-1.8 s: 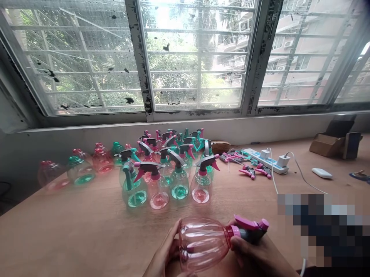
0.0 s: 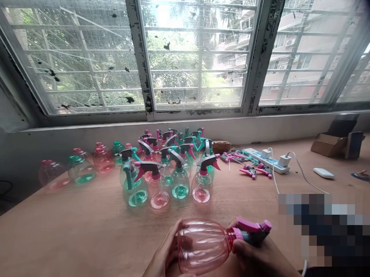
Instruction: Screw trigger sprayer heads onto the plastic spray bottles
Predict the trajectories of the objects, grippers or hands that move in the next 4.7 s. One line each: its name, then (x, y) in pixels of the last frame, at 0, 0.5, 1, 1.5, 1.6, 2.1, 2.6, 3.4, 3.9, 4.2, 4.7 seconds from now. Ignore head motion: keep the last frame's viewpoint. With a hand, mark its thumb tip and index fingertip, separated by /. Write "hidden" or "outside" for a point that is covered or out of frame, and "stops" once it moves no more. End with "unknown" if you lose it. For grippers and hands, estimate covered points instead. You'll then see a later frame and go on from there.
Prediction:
pink and grey trigger sprayer head: (252, 232) (252, 232) (252, 232) (253, 230) (253, 229) (254, 230) (254, 230) (254, 231) (251, 227) (244, 225) (244, 223)
left hand: outside/(182, 221) outside/(180, 218) outside/(180, 218) outside/(180, 218) outside/(178, 215) outside/(179, 217) outside/(178, 220) outside/(179, 216) outside/(177, 215) (183, 276)/(177, 218) (184, 262)/(173, 211)
right hand: (233, 240)/(232, 239) (233, 239)/(230, 237) (233, 239)/(231, 241) (234, 237)/(232, 241) (234, 236)/(233, 240) (233, 236)/(229, 238) (234, 235)/(232, 243) (233, 237)/(231, 239) (233, 232)/(228, 231) (227, 230)/(225, 227) (230, 230)/(229, 232)

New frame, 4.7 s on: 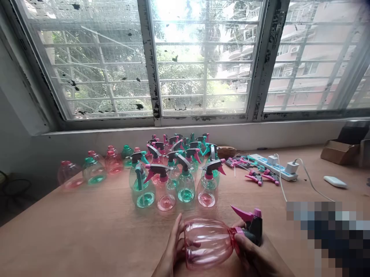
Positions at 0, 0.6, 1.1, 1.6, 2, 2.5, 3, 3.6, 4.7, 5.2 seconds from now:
left hand: (192, 262)/(180, 213) outside/(186, 216) outside/(190, 222) outside/(186, 221) outside/(189, 221) outside/(186, 221) outside/(195, 221) outside/(186, 218) outside/(189, 219) outside/(185, 218)

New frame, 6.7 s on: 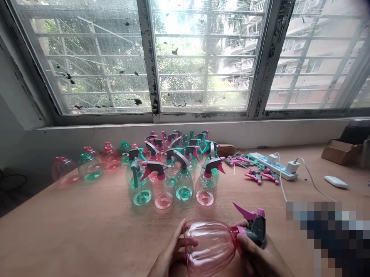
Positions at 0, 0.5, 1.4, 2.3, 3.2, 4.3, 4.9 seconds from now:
pink plastic spray bottle: (211, 248) (211, 248) (212, 249) (212, 250) (210, 248) (207, 240) (204, 246)
pink and grey trigger sprayer head: (255, 226) (256, 226) (256, 226) (256, 226) (254, 226) (253, 223) (259, 239)
left hand: outside/(189, 222) outside/(185, 219) outside/(190, 222) (195, 276)/(193, 221) outside/(183, 219) (193, 265)/(183, 215) (197, 261)/(187, 216)
right hand: (239, 232)/(239, 231) (239, 229)/(239, 232) (240, 229)/(240, 232) (239, 229)/(238, 232) (239, 231)/(238, 235) (236, 230)/(238, 235) (236, 247)/(236, 237)

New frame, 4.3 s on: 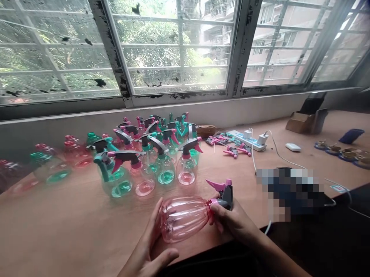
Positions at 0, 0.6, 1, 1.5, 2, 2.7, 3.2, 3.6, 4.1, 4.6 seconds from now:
pink plastic spray bottle: (184, 218) (181, 223) (179, 233) (168, 230) (159, 236) (148, 251) (219, 180) (215, 136) (193, 134) (190, 136)
pink and grey trigger sprayer head: (224, 195) (228, 207) (232, 221) (208, 192) (215, 210) (213, 229) (251, 150) (226, 115) (195, 122) (190, 123)
left hand: (171, 242)/(162, 200) (174, 238)/(165, 200) (154, 225)/(167, 203) (164, 231)/(145, 196) unknown
right hand: (210, 203)/(212, 207) (209, 218)/(210, 209) (206, 235)/(210, 221) (195, 202)/(198, 212) (192, 222)/(197, 222) (188, 248)/(191, 235) (235, 162)/(243, 167) (223, 119)/(224, 126) (195, 128)/(195, 127) (193, 127)/(194, 124)

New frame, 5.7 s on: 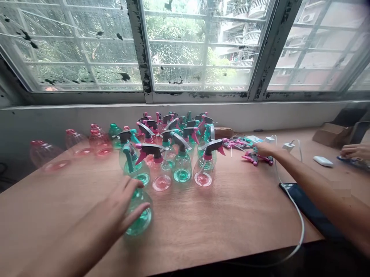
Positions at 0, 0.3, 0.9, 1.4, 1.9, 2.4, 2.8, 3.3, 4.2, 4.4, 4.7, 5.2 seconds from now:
green plastic spray bottle: (138, 211) (170, 220) (187, 221) (187, 217) (201, 223) (198, 215) (198, 209) (196, 215) (195, 220) stops
teal and grey trigger sprayer head: hidden (255, 144) (259, 141) (264, 225) (252, 230) (240, 235) (239, 227) (239, 231) (239, 228) (241, 225) stops
left hand: (152, 201)/(146, 193) (178, 221)/(169, 188) (199, 235)/(178, 198) (188, 229)/(179, 200) (197, 241)/(198, 211) (195, 231)/(171, 193) (193, 229)/(177, 193) (195, 238)/(178, 195) (195, 248)/(178, 196) (195, 247)/(176, 194) (194, 249)/(178, 197) (186, 239)/(179, 197)
right hand: (248, 146)/(247, 144) (251, 149)/(249, 147) (254, 142)/(256, 138) (267, 235)/(254, 214) unknown

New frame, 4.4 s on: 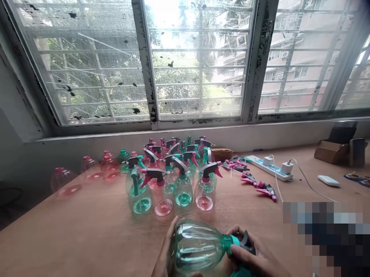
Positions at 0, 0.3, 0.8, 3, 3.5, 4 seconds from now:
left hand: (195, 274)/(179, 217) outside/(181, 220) (188, 268)/(182, 221) unknown
right hand: (232, 248)/(228, 242) (233, 243)/(230, 243) (233, 244)/(230, 245) (231, 246)/(230, 248) stops

